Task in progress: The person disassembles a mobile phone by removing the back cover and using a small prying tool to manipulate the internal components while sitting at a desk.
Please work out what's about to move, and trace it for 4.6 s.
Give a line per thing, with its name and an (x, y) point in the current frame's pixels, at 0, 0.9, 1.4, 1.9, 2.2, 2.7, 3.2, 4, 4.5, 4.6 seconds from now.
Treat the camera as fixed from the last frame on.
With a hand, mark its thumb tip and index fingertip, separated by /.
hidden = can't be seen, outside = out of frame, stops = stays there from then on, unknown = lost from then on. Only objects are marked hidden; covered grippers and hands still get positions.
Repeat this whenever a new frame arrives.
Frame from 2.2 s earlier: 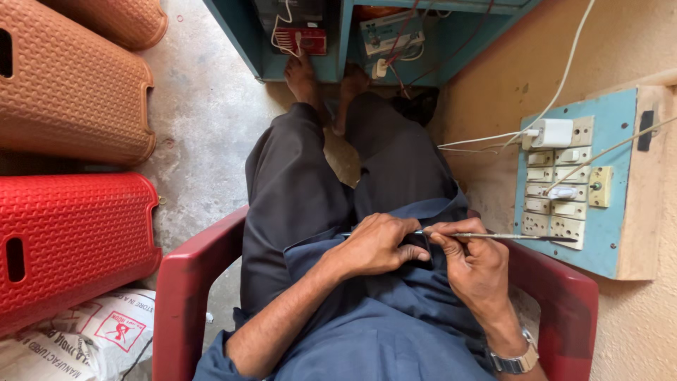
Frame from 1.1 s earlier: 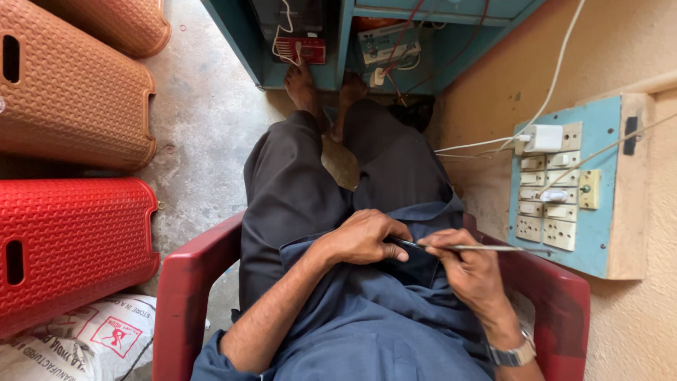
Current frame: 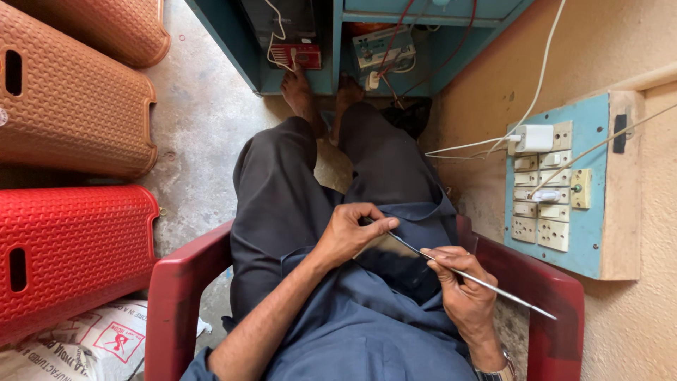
thin metal prying tool: (489, 286) (473, 297) (468, 303) (465, 302) (456, 287) (442, 272) (442, 256) (482, 267) (479, 271) (473, 275)
light blue phone frame: (398, 238) (397, 230) (394, 231) (394, 233) (392, 233) (389, 228) (385, 220) (401, 211) (405, 222) (405, 223)
left hand: (395, 220)/(388, 228) (374, 196)/(369, 217) (376, 196)/(367, 224) (376, 197)/(366, 225) (379, 199)/(367, 227) (381, 202)/(371, 229) (375, 201)/(371, 228) (398, 195)/(390, 207) (406, 206)/(395, 215) (405, 207)/(394, 216)
right hand: (430, 262)/(437, 259) (419, 261)/(427, 257) (416, 262)/(426, 261) (411, 263)/(418, 259) (404, 253)/(412, 248) (393, 241)/(400, 237) (389, 226)/(393, 222) (415, 228)/(424, 224) (416, 235)/(423, 233) (416, 233)/(423, 233)

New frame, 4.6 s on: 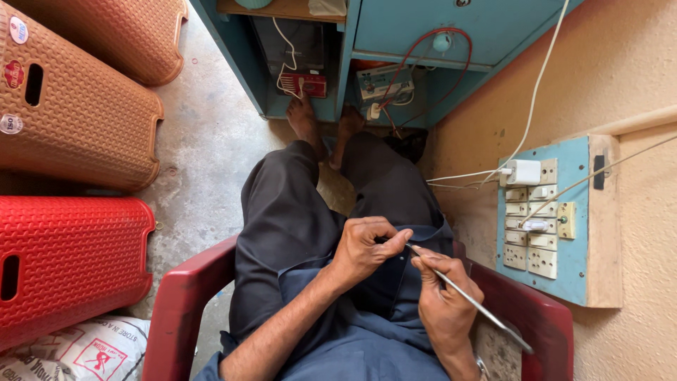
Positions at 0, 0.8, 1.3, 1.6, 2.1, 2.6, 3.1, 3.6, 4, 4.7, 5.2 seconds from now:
smartphone: (398, 262) (391, 262) (375, 239) (368, 250) (366, 261) (363, 272) (368, 278) (370, 280) (375, 278) (367, 282) (391, 309)
thin metal prying tool: (472, 301) (457, 260) (487, 292) (464, 295) (433, 294) (477, 289) (481, 303) (480, 329) (479, 313) (479, 311) (479, 360)
light blue phone frame: (408, 248) (405, 245) (384, 235) (373, 243) (370, 254) (365, 265) (368, 270) (371, 272) (376, 264) (370, 269) (394, 304)
left hand: (408, 232)/(398, 240) (404, 229)/(391, 242) (345, 181)/(353, 195) (328, 203)/(338, 218) (359, 245)/(357, 249) (347, 257)/(342, 263) (351, 260)/(340, 267) (350, 263)/(339, 270) (354, 265)/(346, 250) (341, 259)/(342, 266) (391, 308)/(371, 309)
right hand: (418, 258)/(425, 258) (412, 250)/(417, 246) (433, 266)/(436, 263) (411, 265)/(414, 262) (394, 256)/(403, 253) (413, 277)/(416, 272) (414, 288)/(418, 282) (418, 293)/(425, 291) (424, 285)/(430, 285) (421, 288)/(426, 289) (418, 321)/(427, 319)

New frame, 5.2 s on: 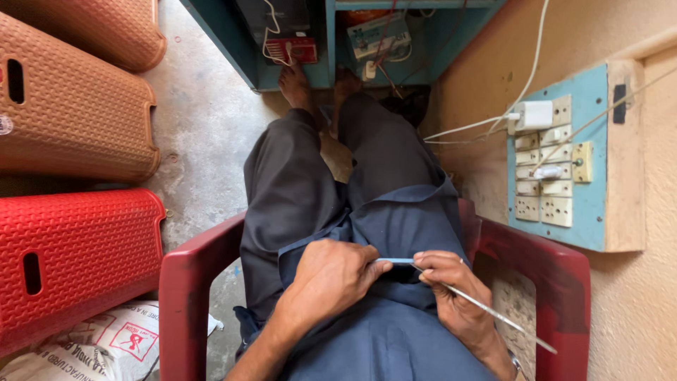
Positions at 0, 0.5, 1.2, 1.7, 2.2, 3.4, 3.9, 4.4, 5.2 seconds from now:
smartphone: (391, 267) (396, 271) (388, 271) (373, 249) (362, 267) (348, 268) (354, 256) (355, 239) (355, 224)
thin metal prying tool: (484, 307) (485, 310) (473, 287) (475, 246) (435, 258) (460, 246) (449, 238) (434, 229) (433, 231)
light blue phone frame: (394, 261) (398, 265) (390, 264) (373, 235) (360, 252) (348, 245) (355, 247) (357, 236) (359, 223)
left hand: (390, 265)/(371, 269) (387, 265)/(370, 268) (375, 267)/(363, 269) (352, 241)/(341, 258) (354, 246)/(353, 259) (314, 242)/(363, 251) (338, 222)/(356, 231) (330, 197)/(340, 218) (326, 174)/(344, 188)
right hand: (420, 276)/(428, 273) (421, 278)/(428, 277) (415, 271)/(417, 268) (418, 244)/(419, 243) (394, 256)/(398, 253) (396, 245)/(399, 242) (387, 234)/(387, 234) (386, 243)/(387, 246) (394, 257)/(396, 259)

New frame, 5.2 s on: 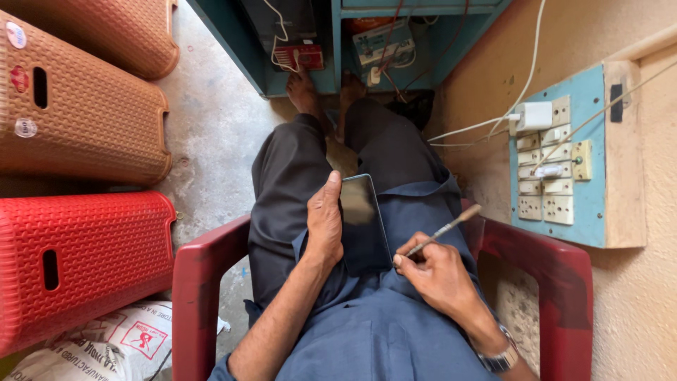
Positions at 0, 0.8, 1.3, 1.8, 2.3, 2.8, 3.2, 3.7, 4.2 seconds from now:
smartphone: (362, 225) (371, 265) (373, 246) (374, 239) (375, 240) (384, 234) (388, 221) (381, 222) (380, 219)
thin metal prying tool: (438, 233) (426, 237) (426, 231) (426, 228) (430, 227) (435, 224) (449, 245) (433, 259) (416, 258)
light blue phone frame: (366, 224) (371, 265) (373, 246) (374, 239) (375, 240) (384, 234) (388, 221) (381, 222) (380, 219)
black motherboard cover plate: hidden (361, 294) (360, 269) (357, 262) (354, 262) (360, 252) (360, 210) (361, 199) (365, 195)
left hand: (334, 176)/(352, 191) (365, 204)/(408, 228) (377, 197)/(409, 211) (380, 191)/(410, 215) (383, 190)/(415, 212) (376, 190)/(409, 215) (339, 258)/(359, 193) (361, 236)/(378, 188) (366, 236)/(379, 181)
right hand: (400, 258)/(402, 260) (382, 226)/(384, 210) (390, 212)/(404, 190) (396, 209)/(407, 189) (396, 211)/(402, 189) (408, 204)/(416, 184) (419, 217)/(431, 204) (404, 236)/(414, 220) (382, 258)/(403, 209)

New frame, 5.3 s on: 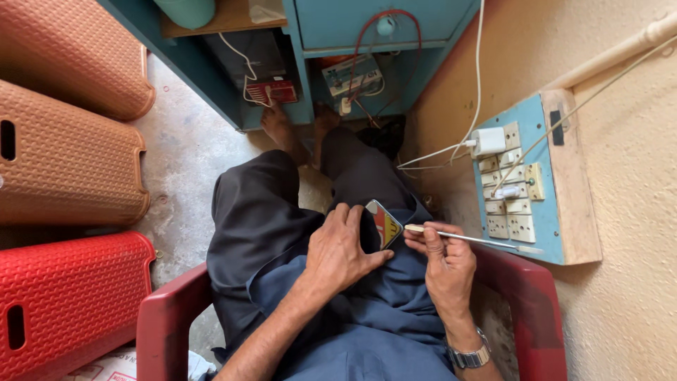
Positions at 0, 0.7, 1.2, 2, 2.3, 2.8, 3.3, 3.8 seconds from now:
smartphone: (377, 229) (373, 230) (371, 232) (364, 232) (363, 233) (363, 236) (365, 235) (342, 247)
thin metal prying tool: (474, 238) (458, 242) (446, 245) (439, 262) (432, 266) (426, 263) (425, 266) (435, 262)
light blue phone frame: (383, 229) (378, 230) (376, 232) (370, 231) (369, 232) (371, 233) (377, 228) (366, 250)
left hand: (389, 254)/(360, 209) (384, 254)/(356, 212) (367, 265)/(352, 205) (361, 262)/(350, 205) (360, 262)/(350, 205) (362, 268)/(354, 209) (362, 267)/(351, 207) (338, 250)/(346, 207)
right hand: (428, 230)/(424, 224) (411, 229)/(411, 226) (404, 231)/(404, 225) (393, 236)/(395, 228) (390, 237)/(391, 229) (387, 234)/(386, 225) (393, 237)/(396, 221) (402, 225)/(399, 214)

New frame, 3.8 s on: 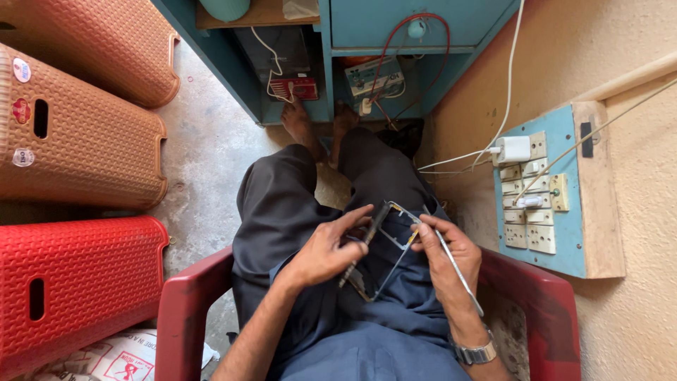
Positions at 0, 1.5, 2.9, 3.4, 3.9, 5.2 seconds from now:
smartphone: (363, 246) (338, 187) (329, 167) (327, 175) (328, 171) (338, 183)
thin metal prying tool: (455, 267) (565, 52) hidden hidden hidden hidden
light blue phone frame: (385, 251) (426, 63) hidden hidden hidden hidden
black motherboard cover plate: hidden (342, 154) (330, 137) (328, 145) (329, 141) (358, 130)
left hand: (359, 249)/(368, 206) (314, 169)/(357, 155) (304, 154)/(344, 137) (302, 160)/(343, 145) (304, 157)/(344, 141) (314, 165)/(355, 155)
right hand: (423, 229)/(420, 217) outside unknown

